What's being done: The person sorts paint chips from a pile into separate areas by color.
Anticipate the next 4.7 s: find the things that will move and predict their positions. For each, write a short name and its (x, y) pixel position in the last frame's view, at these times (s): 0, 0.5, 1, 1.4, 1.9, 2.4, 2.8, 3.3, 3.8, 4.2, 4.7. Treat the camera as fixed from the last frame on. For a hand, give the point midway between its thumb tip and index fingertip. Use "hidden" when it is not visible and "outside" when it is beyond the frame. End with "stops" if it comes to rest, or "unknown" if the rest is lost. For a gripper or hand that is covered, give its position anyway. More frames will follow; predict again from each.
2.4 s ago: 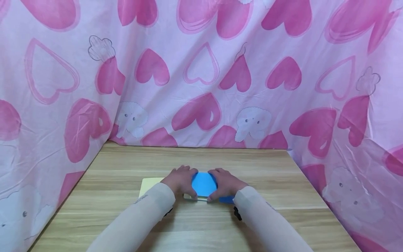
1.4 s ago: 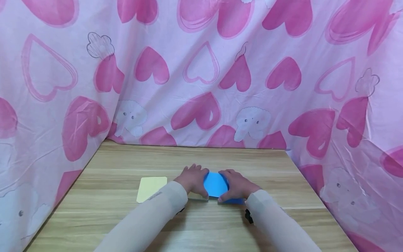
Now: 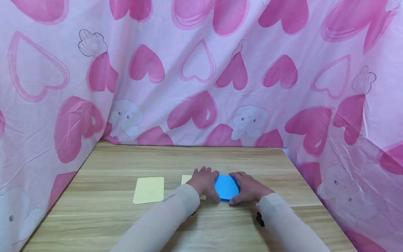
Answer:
pale yellow paint chip: (193, 187) (193, 187) (193, 187) (193, 187) (193, 187) (193, 187) (193, 187) (192, 188) (192, 188) (189, 187) (183, 186)
left hand: (220, 188) (223, 191) (223, 191) (223, 190) (211, 188) (195, 185) (189, 186) (188, 188) (188, 188) (185, 188) (180, 187)
right hand: (230, 189) (232, 190) (233, 192) (232, 191) (225, 189) (212, 188) (205, 188) (200, 190) (200, 190) (198, 189) (192, 188)

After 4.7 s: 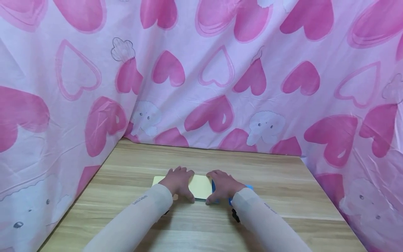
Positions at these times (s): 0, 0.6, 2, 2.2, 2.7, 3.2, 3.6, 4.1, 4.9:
pale yellow paint chip: (200, 186) (195, 186) (184, 184) (181, 184) (175, 185) (172, 185) (170, 186) (167, 186) (166, 186)
left hand: (194, 188) (189, 187) (178, 187) (175, 187) (169, 187) (165, 187) (163, 188) (161, 189) (164, 187)
right hand: (206, 189) (202, 188) (190, 187) (188, 187) (182, 187) (179, 187) (177, 188) (174, 188) (177, 187)

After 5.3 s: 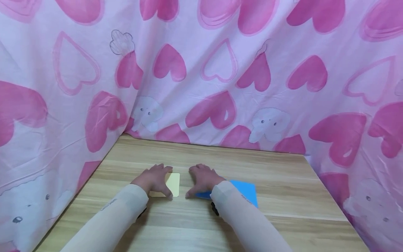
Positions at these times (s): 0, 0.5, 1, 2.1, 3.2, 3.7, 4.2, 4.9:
blue paint chip: (208, 188) (208, 188) (208, 188) (207, 186) (208, 184) (210, 183) (212, 183) (215, 183)
left hand: (171, 184) (180, 184) (189, 184) (199, 186) (201, 183) (202, 183) (204, 183) (207, 183)
right hand: (187, 183) (198, 183) (206, 185) (212, 188) (214, 186) (215, 185) (217, 186) (220, 185)

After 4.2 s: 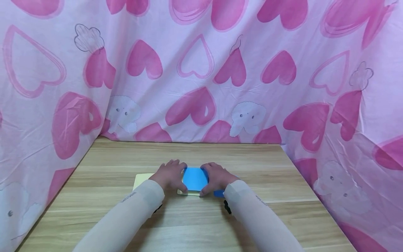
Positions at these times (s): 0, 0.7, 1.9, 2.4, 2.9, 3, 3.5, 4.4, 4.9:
blue paint chip: (195, 179) (198, 178) (202, 178) (204, 178) (207, 179) (208, 179) (210, 179) (213, 179) (216, 180)
left hand: (187, 180) (191, 180) (195, 179) (196, 179) (200, 179) (201, 179) (203, 180) (205, 181) (209, 182)
right hand: (200, 181) (203, 180) (207, 180) (209, 180) (212, 180) (213, 181) (215, 181) (218, 181) (222, 183)

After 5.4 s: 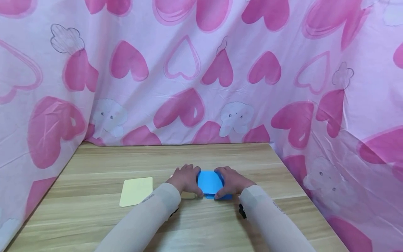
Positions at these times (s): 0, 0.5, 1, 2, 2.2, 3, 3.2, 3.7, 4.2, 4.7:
blue paint chip: (210, 182) (215, 183) (217, 184) (220, 186) (221, 186) (217, 186) stops
left hand: (202, 184) (206, 185) (208, 187) (213, 187) (214, 187) (210, 187) (210, 187) (208, 187) (198, 185) (186, 182)
right hand: (215, 184) (219, 186) (221, 187) (226, 188) (226, 188) (223, 188) (222, 188) (221, 187) (212, 185) (200, 185)

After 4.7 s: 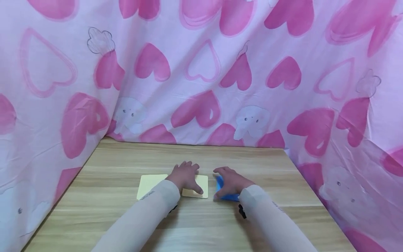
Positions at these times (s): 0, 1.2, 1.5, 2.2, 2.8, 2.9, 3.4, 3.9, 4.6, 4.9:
pale yellow paint chip: (195, 186) (196, 186) (196, 185) (195, 183) (190, 181) (189, 181) (184, 181) (179, 180) (174, 181) (170, 181)
left hand: (201, 181) (191, 186) (191, 186) (190, 184) (184, 182) unknown
right hand: (214, 185) (205, 189) (204, 189) (203, 186) (197, 184) (196, 184) (191, 183) (186, 183) unknown

